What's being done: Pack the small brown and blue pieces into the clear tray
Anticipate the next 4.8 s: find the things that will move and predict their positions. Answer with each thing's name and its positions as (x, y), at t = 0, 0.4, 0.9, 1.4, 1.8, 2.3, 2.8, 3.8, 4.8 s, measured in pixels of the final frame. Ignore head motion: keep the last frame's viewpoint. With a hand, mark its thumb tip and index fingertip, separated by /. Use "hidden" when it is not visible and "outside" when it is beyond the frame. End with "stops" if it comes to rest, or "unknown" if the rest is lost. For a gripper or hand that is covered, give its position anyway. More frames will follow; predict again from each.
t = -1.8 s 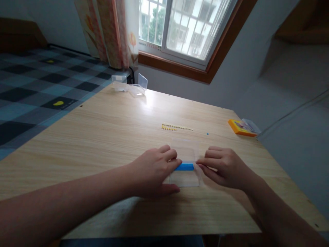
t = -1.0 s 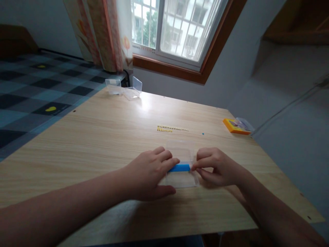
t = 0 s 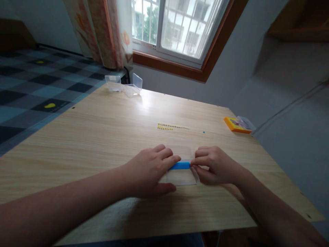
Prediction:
small blue piece: (204, 132) (204, 132) (204, 132) (205, 136) (198, 150) (186, 173) (186, 171) (190, 167) hidden
right hand: (194, 168)/(195, 173) (194, 168)/(193, 172) (211, 132)/(207, 129) (206, 136)/(204, 137) (194, 173)/(191, 177) (194, 173)/(189, 176) (193, 174)/(191, 178) (196, 171)/(198, 177) (192, 168)/(199, 173)

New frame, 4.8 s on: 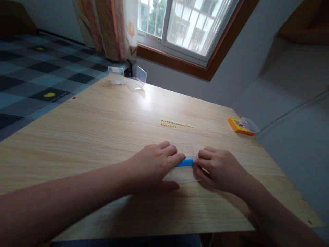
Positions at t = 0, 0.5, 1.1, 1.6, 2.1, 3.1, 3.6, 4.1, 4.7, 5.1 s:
clear plastic box with blue pieces: (185, 168) (185, 168) (185, 168) (185, 168) (185, 168) (190, 164) (186, 164) (181, 161) stops
left hand: (177, 187)/(182, 160) (177, 188)/(182, 162) (178, 187)/(182, 162) (177, 188)/(183, 162) (177, 188)/(183, 162) (173, 177)/(186, 140) (171, 180)/(180, 158) (171, 171)/(179, 158) (170, 169)/(177, 152) (170, 170)/(177, 152)
right hand: (195, 167)/(201, 173) (197, 165)/(202, 172) (198, 165)/(203, 171) (196, 165)/(201, 171) (198, 163)/(199, 168) (202, 145)/(193, 146) (196, 178)/(189, 168) (189, 181)/(182, 168) stops

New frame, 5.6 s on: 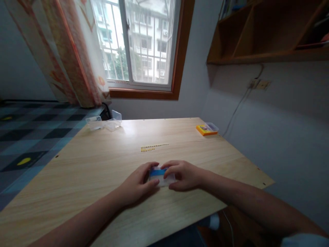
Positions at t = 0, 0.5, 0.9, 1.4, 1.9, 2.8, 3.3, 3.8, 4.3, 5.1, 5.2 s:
clear plastic box with blue pieces: (162, 176) (186, 148) (202, 124) (203, 127) stops
left hand: (156, 181)/(158, 166) (145, 158)/(148, 155) (147, 161)/(149, 156) (146, 161)/(150, 158) (147, 163)/(150, 158) (142, 155)/(141, 163) (128, 153)/(126, 151) (120, 139)/(116, 135) unknown
right hand: (171, 189)/(164, 181) (190, 153)/(187, 146) (200, 125)/(202, 122) (201, 129)/(203, 125) (200, 129)/(202, 126) (183, 135)/(180, 136) unknown

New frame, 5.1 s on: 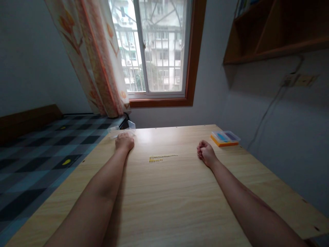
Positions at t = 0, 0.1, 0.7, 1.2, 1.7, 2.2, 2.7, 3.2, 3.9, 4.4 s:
empty clear hinged plastic box: (129, 131) (129, 131) (129, 130) (130, 130) (132, 130) (133, 129) (171, 160) (183, 179) (177, 178) (174, 189)
right hand: (197, 142)/(194, 141) (195, 142)/(193, 141) (194, 142)/(192, 141) (201, 137)/(204, 150) (196, 142)/(193, 141) unknown

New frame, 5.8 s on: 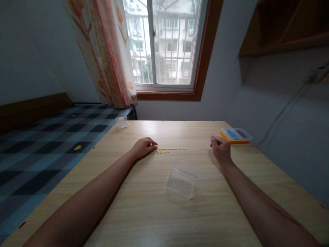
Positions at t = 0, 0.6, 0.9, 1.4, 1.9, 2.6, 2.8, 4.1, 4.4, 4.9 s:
empty clear hinged plastic box: (181, 181) (181, 181) (181, 181) (181, 181) (181, 181) (181, 181) (183, 181) (167, 184) stops
small yellow-brown piece: (157, 148) (151, 144) (153, 142) (174, 165) (175, 172) (176, 179) (176, 181) hidden (170, 192) (170, 191)
left hand: (157, 146)/(157, 143) (157, 146)/(157, 142) (156, 141)/(155, 138) (172, 166)/(175, 168) (173, 182)/(172, 185) (174, 182)/(172, 184) (170, 181)/(175, 174) (157, 198)/(172, 175) (160, 198)/(172, 176) (166, 216)/(170, 177)
right hand: (212, 136)/(213, 147) (210, 137)/(213, 149) (210, 137)/(213, 150) (207, 140)/(213, 151) (207, 139)/(213, 151) (207, 140)/(212, 152) (206, 142)/(212, 154) (170, 187)/(182, 194) (172, 193)/(182, 197) (173, 195)/(181, 197)

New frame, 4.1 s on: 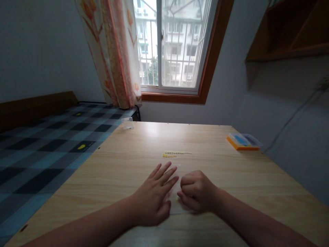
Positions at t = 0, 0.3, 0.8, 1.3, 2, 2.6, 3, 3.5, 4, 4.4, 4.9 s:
empty clear hinged plastic box: (177, 191) (176, 191) (175, 191) (179, 197) stops
small yellow-brown piece: hidden (178, 199) (177, 198) (179, 203) (172, 196) stops
left hand: (164, 205)/(180, 180) (167, 205)/(179, 182) (175, 226)/(177, 182) (176, 230)/(180, 183) (177, 229)/(181, 184) stops
right hand: (179, 194)/(191, 202) (181, 200)/(191, 205) (182, 202)/(190, 205) (188, 202)/(189, 204) (183, 213)/(174, 200) (181, 211)/(172, 196) (181, 212)/(173, 198) (181, 212)/(173, 198) (182, 216)/(173, 200) (192, 181)/(184, 178) (170, 150)/(168, 150)

